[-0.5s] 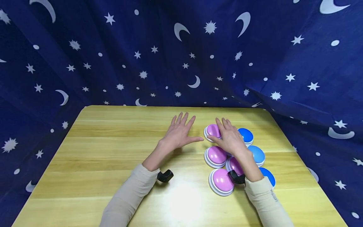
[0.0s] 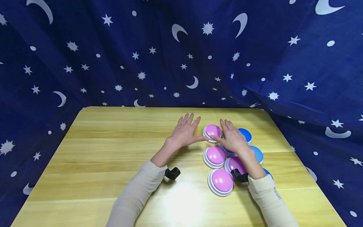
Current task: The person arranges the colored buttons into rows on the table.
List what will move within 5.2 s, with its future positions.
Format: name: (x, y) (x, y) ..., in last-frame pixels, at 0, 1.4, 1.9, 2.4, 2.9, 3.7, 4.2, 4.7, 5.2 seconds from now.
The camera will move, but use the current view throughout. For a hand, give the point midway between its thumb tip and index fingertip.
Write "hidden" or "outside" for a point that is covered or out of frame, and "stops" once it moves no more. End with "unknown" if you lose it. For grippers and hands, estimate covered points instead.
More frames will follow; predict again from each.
pink dome button with white base: (212, 133) (212, 133) (213, 133) (213, 133) (213, 133) (212, 129) (210, 125) (205, 121) (197, 122)
left hand: (208, 128) (211, 132) (212, 133) (214, 133) (215, 135) (213, 129) (211, 124) (208, 121) (198, 121)
right hand: (222, 128) (221, 134) (221, 134) (220, 134) (220, 134) (218, 130) (218, 124) (214, 120) (206, 121)

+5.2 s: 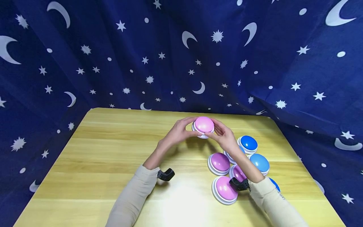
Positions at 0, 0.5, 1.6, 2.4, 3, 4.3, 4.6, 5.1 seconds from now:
pink dome button with white base: (204, 127) (198, 125) (171, 133) (153, 143) (141, 150) (134, 153) stops
left hand: (205, 126) (198, 125) (169, 134) (151, 145) (138, 153) (130, 155) (129, 155) (128, 153)
right hand: (213, 126) (206, 125) (178, 132) (158, 142) (145, 150) (137, 153) (137, 153) (141, 151)

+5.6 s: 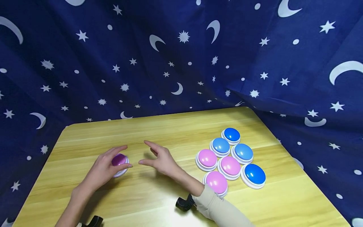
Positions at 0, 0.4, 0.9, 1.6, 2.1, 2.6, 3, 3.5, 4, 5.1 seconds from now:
pink dome button with white base: (206, 160) (206, 160) (206, 160) (206, 160) (207, 160) (207, 159) (206, 159) (204, 154) (202, 148) (169, 153)
left hand: (131, 158) (158, 159) (183, 161) (202, 157) (208, 161) (210, 163) (209, 162) (206, 155) (203, 149) (168, 156)
right hand: (144, 153) (175, 153) (212, 154) (220, 159) (218, 160) (215, 160) (213, 160) (212, 155) (211, 149) (177, 153)

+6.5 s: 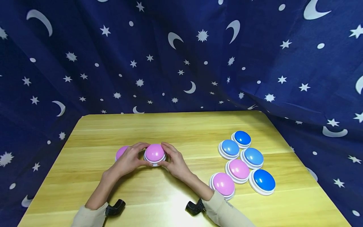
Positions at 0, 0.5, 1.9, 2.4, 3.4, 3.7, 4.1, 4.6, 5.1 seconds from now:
left hand: (155, 157) (151, 156) (149, 157) (154, 152) (214, 176) (221, 183) (221, 185) stops
right hand: (163, 155) (159, 154) (157, 155) (161, 151) (226, 164) (245, 183) (241, 195) (235, 194) (233, 192)

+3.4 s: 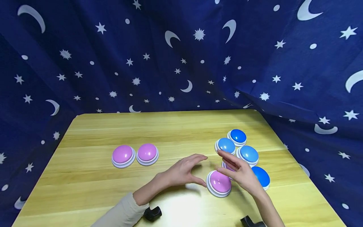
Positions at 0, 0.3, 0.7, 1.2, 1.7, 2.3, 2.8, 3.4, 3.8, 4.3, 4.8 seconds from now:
pink dome button with white base: (219, 183) (219, 183) (219, 183) (219, 183) (219, 184) (207, 175) (191, 168) (180, 155) (176, 150) (172, 151) (172, 151)
left hand: (211, 174) (218, 181) (218, 183) (218, 185) (219, 185) (208, 178) (192, 170) (181, 160) (176, 155) (172, 154) (172, 155)
right hand: (223, 162) (241, 180) (237, 192) (232, 191) (230, 189) (219, 179) (201, 169) (190, 157) (185, 152) (182, 152) (182, 152)

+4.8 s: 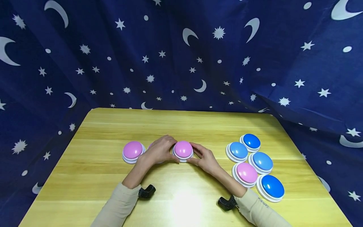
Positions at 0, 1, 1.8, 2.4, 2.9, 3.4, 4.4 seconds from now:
pink dome button with white base: (246, 174) (246, 174) (247, 174) (246, 174) (246, 173) (244, 170) (215, 150)
left hand: (182, 155) (222, 160) (248, 178) (247, 176) (248, 176) (245, 171) (215, 153)
right hand: (192, 153) (245, 162) (259, 180) (256, 178) (257, 178) (255, 174) (225, 153)

